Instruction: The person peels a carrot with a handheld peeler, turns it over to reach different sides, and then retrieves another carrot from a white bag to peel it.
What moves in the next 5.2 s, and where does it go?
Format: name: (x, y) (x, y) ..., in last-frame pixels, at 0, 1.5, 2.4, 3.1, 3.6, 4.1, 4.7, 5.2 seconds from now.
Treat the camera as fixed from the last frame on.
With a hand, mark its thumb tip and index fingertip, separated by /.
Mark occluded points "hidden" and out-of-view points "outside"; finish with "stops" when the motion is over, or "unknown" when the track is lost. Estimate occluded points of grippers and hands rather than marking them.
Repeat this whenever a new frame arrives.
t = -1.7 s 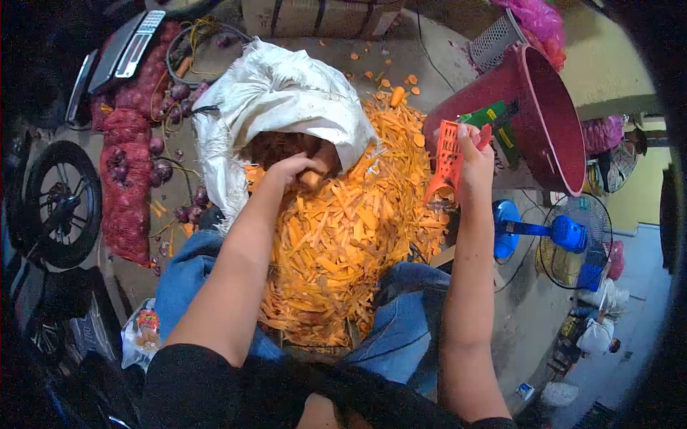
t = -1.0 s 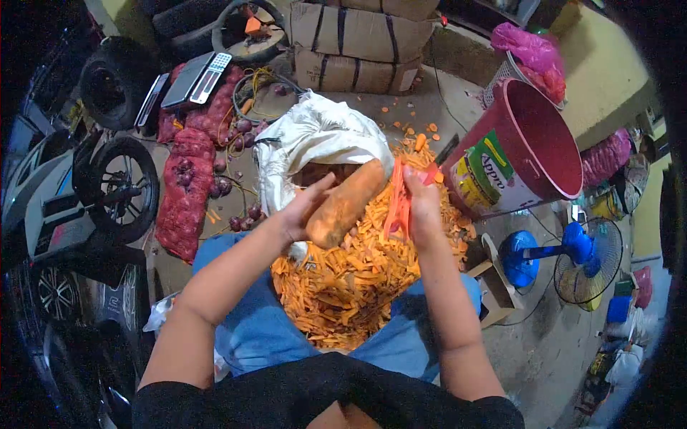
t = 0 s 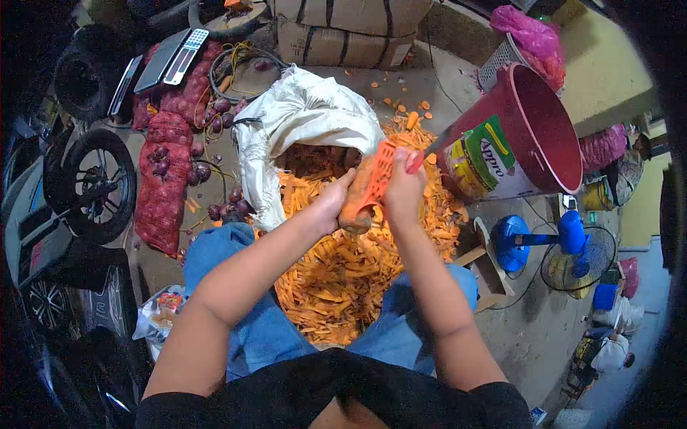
large carrot: (357, 198) (376, 221) (359, 238) (355, 207) (354, 204) (351, 203) (354, 202) (354, 209)
orange plastic peeler: (375, 180) (430, 163) (422, 160) (374, 179) (373, 185) (372, 177) (380, 177) (404, 163)
small red-handled knife: (425, 153) (472, 156) (472, 152) (420, 144) (421, 157) (421, 154) (434, 152) (447, 153)
left hand: (355, 170)/(375, 179) (375, 194)/(388, 207) (377, 206)/(391, 222) (357, 176)/(372, 186) (359, 173)/(378, 182) (352, 173)/(373, 184) (352, 176)/(372, 187) (360, 179)/(378, 195)
right hand: (404, 148)/(393, 157) (451, 150)/(439, 157) (447, 144)/(440, 150) (391, 150)/(387, 168) (393, 156)/(389, 161) (395, 148)/(388, 153) (404, 152)/(398, 155) (424, 143)/(416, 147)

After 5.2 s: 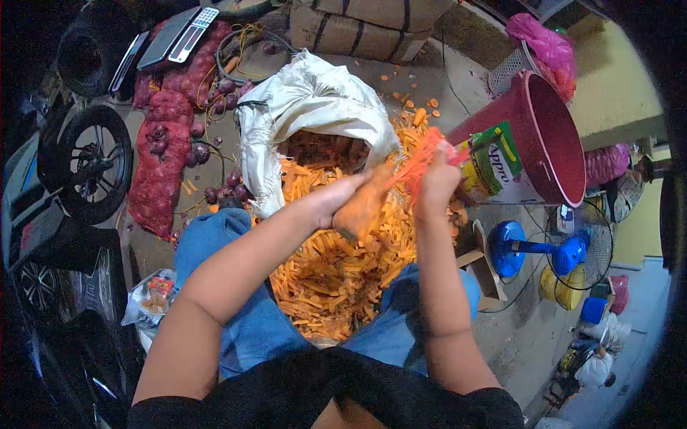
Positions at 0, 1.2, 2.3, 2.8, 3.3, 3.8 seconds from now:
large carrot: (364, 204) (362, 199) (368, 200) (377, 210) (380, 210) (363, 196)
orange plastic peeler: (419, 161) (391, 175) (409, 163) (445, 157) (442, 159) (387, 176)
small red-handled knife: (464, 156) (441, 155) (458, 155) (488, 157) (485, 157) (437, 157)
left hand: (373, 173)/(389, 191) (368, 167)/(387, 183) (370, 169)/(387, 189) (379, 183)/(395, 199) (384, 183)/(401, 184) (368, 165)/(386, 169)
right hand: (441, 143)/(432, 145) (417, 146)/(409, 154) (435, 143)/(424, 150) (469, 144)/(459, 151) (467, 146)/(460, 154) (419, 147)/(410, 151)

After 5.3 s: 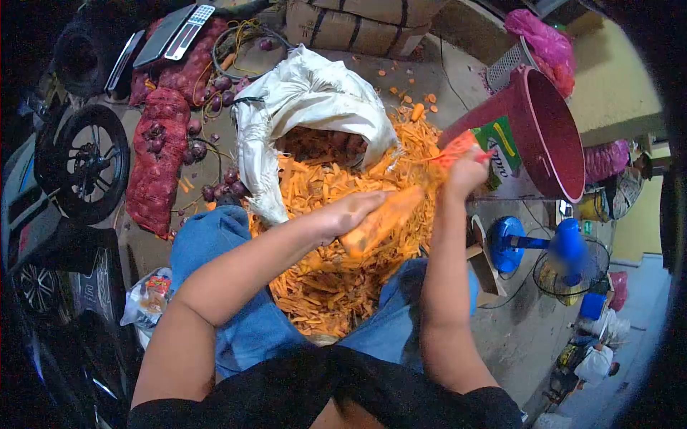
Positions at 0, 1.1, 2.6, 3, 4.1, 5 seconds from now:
large carrot: (382, 221) (380, 227) (363, 183) (357, 175) (361, 183) (357, 193)
orange plastic peeler: (451, 151) (445, 151) (412, 150) (453, 152) (380, 171) (377, 174)
small red-handled knife: (488, 156) (482, 156) (458, 144) (495, 161) (430, 146) (427, 149)
left hand: (385, 192)/(397, 198) (385, 204)/(395, 216) (362, 154)/(384, 170) (352, 149)/(370, 163) (361, 158)/(385, 168) (361, 163)/(381, 176)
right hand: (472, 145)/(464, 151) (471, 143)/(466, 148) (434, 134)/(430, 135) (473, 142)/(466, 140) (405, 142)/(394, 155) (402, 144)/(396, 148)

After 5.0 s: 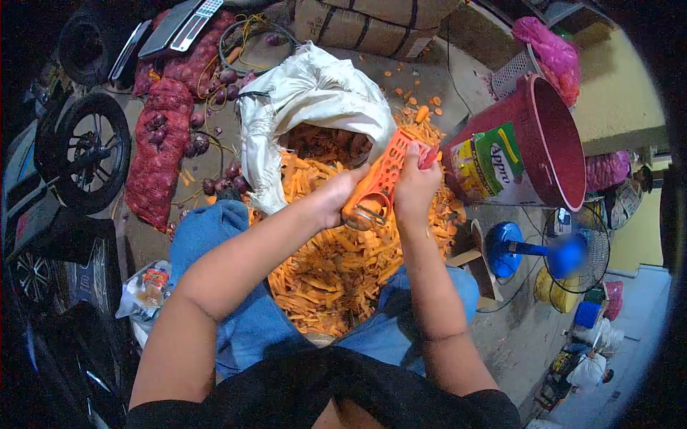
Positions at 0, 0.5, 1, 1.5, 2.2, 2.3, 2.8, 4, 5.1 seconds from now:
large carrot: (363, 193) (382, 212) (354, 195) (369, 201) (376, 204) (367, 189) (383, 215) (358, 174) (373, 207)
orange plastic peeler: (384, 175) (447, 155) (374, 175) (453, 155) (452, 158) (418, 159) (453, 160) (423, 158) (435, 151)
small red-handled knife: (436, 152) (480, 158) (427, 143) (495, 160) (491, 161) (466, 148) (492, 163) (475, 158) (474, 150)
left hand: (368, 163)/(388, 177) (384, 184)/(396, 202) (361, 160)/(382, 173) (370, 179)/(384, 198) (375, 179)/(389, 191) (366, 169)/(381, 182) (386, 186)/(395, 197) (359, 155)/(368, 168) (381, 180)/(391, 197)
right hand: (411, 146)/(404, 150) (474, 146)/(468, 152) (403, 142)/(394, 147) (482, 148)/(469, 149) (473, 148)/(461, 153) (442, 135)/(429, 142) (474, 151)/(464, 158) (455, 141)/(445, 140) (459, 139)/(452, 145)

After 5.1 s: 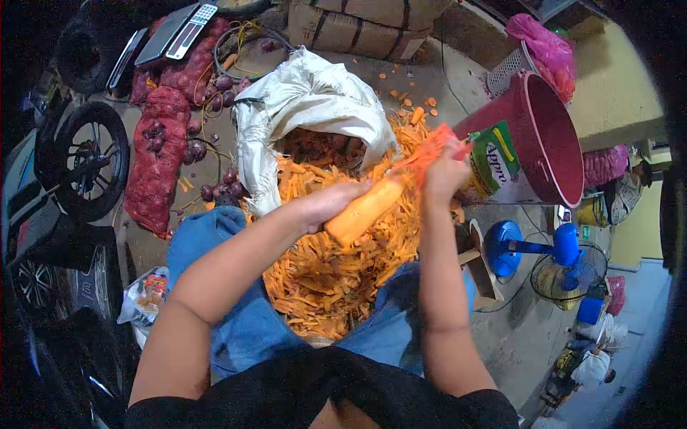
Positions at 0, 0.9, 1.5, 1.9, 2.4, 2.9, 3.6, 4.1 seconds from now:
large carrot: (365, 210) (357, 198) (357, 204) (349, 209) (356, 179) (354, 158) (362, 178) (351, 152)
orange plastic peeler: (427, 152) (443, 153) (444, 153) (373, 177) (417, 170) (385, 203) (379, 217) (359, 196)
small red-handled knife: (466, 149) (488, 155) (493, 150) (424, 148) (444, 143) (386, 161) (396, 148) (403, 139)
left hand: (372, 183)/(383, 200) (362, 172)/(379, 188) (363, 178)/(375, 189) (361, 169)/(379, 181) (370, 177)/(364, 170) (349, 179)/(344, 156) (370, 199)/(372, 172) (358, 163)/(354, 135)
right hand: (451, 139)/(444, 145) (468, 142)/(457, 146) (469, 141)/(461, 147) (403, 145)/(397, 152) (442, 135)/(439, 138) (388, 177)/(395, 178) (372, 187)/(369, 187) (375, 149)/(367, 140)

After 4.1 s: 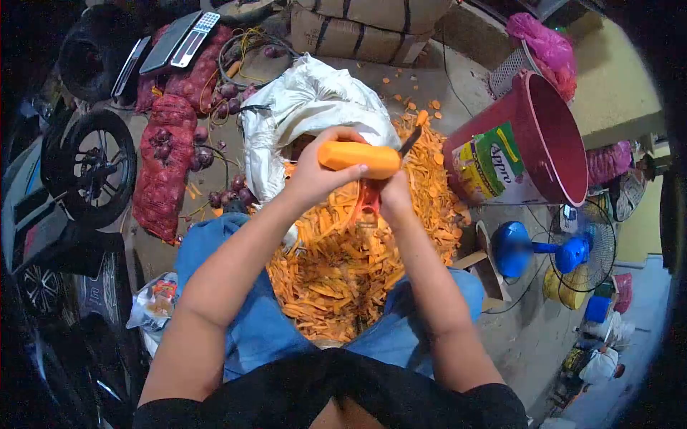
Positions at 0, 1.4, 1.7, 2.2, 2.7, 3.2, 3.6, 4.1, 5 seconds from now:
large carrot: (359, 159) (369, 159) (400, 252) (350, 151) (367, 168) (376, 209) (357, 178) (367, 171) (367, 174)
orange plastic peeler: (367, 201) (396, 200) (395, 192) (389, 186) (394, 208) (398, 182) (387, 208) (396, 213) (390, 213)
small red-handled knife: (408, 144) (396, 164) (401, 163) (401, 159) (393, 174) (402, 168) (388, 156) (390, 184) (396, 178)
left hand: (365, 169)/(361, 142) (364, 187)/(359, 157) (374, 267)/(400, 237) (348, 183)/(350, 145) (360, 195)/(364, 160) (364, 221)/(377, 191) (354, 202)/(361, 168) (366, 204)/(372, 171) (357, 199)/(358, 166)
right hand: (382, 154)/(373, 145) (404, 179)/(407, 166) (398, 180)/(397, 177) (390, 166)/(391, 163) (397, 181)/(400, 173) (396, 183)/(400, 185) (389, 173)/(386, 169) (394, 194)/(403, 185) (390, 183)/(397, 178)

